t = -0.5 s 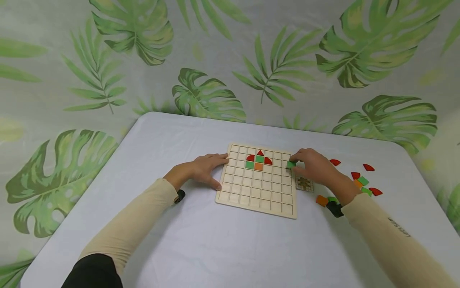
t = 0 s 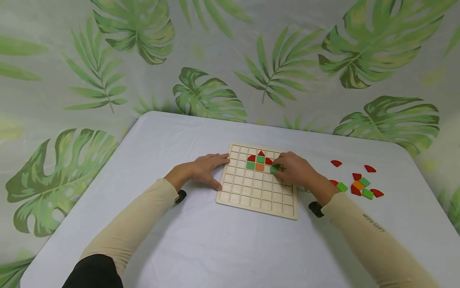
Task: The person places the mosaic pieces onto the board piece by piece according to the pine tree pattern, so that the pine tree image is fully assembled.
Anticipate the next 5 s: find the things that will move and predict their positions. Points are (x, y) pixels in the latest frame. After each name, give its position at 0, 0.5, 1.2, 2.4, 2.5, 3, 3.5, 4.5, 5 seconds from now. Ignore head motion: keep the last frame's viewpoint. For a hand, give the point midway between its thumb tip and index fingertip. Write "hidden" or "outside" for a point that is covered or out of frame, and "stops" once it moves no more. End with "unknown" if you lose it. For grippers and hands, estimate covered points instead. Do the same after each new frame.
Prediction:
right hand: (276, 169) (276, 169) (273, 168) (279, 164) (283, 162) (324, 157) (342, 162) (338, 165) (334, 164)

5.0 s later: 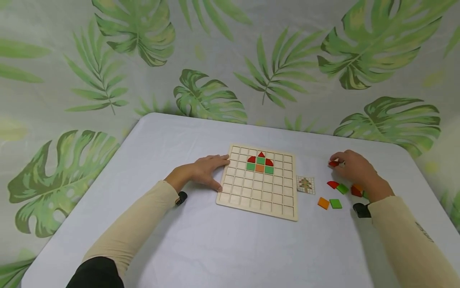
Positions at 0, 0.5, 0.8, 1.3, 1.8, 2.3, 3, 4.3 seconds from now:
red quarter-circle mosaic tile: (333, 164) (329, 162) (325, 159) (313, 154) (288, 153) (255, 160) (244, 162) (241, 166)
right hand: (334, 165) (330, 163) (326, 161) (314, 155) (290, 154) (260, 161) (247, 161) (243, 165)

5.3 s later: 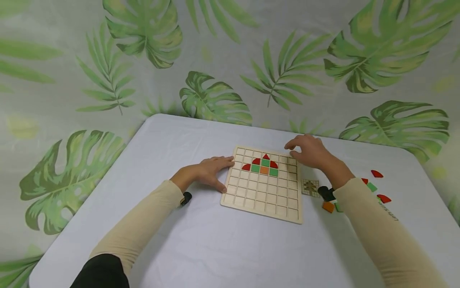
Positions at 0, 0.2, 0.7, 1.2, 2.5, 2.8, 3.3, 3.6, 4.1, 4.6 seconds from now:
red quarter-circle mosaic tile: (377, 174) (377, 174) (377, 174) (377, 174) (379, 175) (379, 177) (381, 176) (382, 177) (380, 172) (363, 166)
right hand: (289, 151) (306, 149) (353, 159) (383, 172) (380, 177) (380, 178) (382, 178) (384, 179) (379, 173) (362, 167)

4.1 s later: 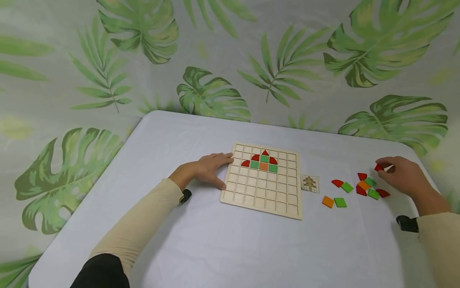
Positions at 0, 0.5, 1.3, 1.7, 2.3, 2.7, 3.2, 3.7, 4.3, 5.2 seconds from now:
red quarter-circle mosaic tile: (379, 167) (363, 161) (325, 169) (305, 170) (287, 169) (285, 170) stops
right hand: (377, 169) (361, 163) (324, 170) (305, 171) (287, 169) (285, 170) (284, 169) (283, 169) (283, 169) (338, 167)

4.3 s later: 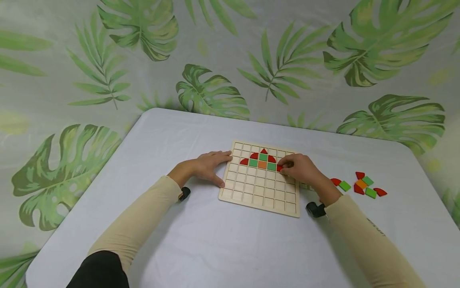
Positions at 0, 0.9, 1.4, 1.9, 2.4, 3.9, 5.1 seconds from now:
green square mosaic tile: (368, 181) (368, 181) (368, 181) (368, 181) (369, 181) (372, 175) (289, 176)
right hand: (282, 168) (336, 166) (372, 176) (379, 182) (370, 182) (372, 176) (290, 177)

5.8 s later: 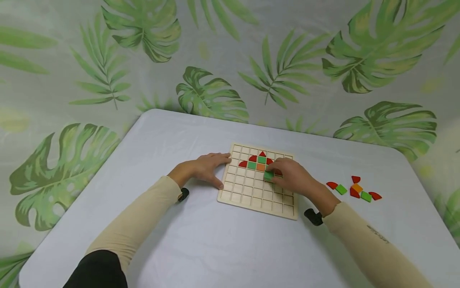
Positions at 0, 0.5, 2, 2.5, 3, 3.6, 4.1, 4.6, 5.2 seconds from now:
right hand: (270, 176) (263, 176) (261, 174) (261, 174) (261, 174) (272, 169) (312, 165) (343, 171) (345, 179)

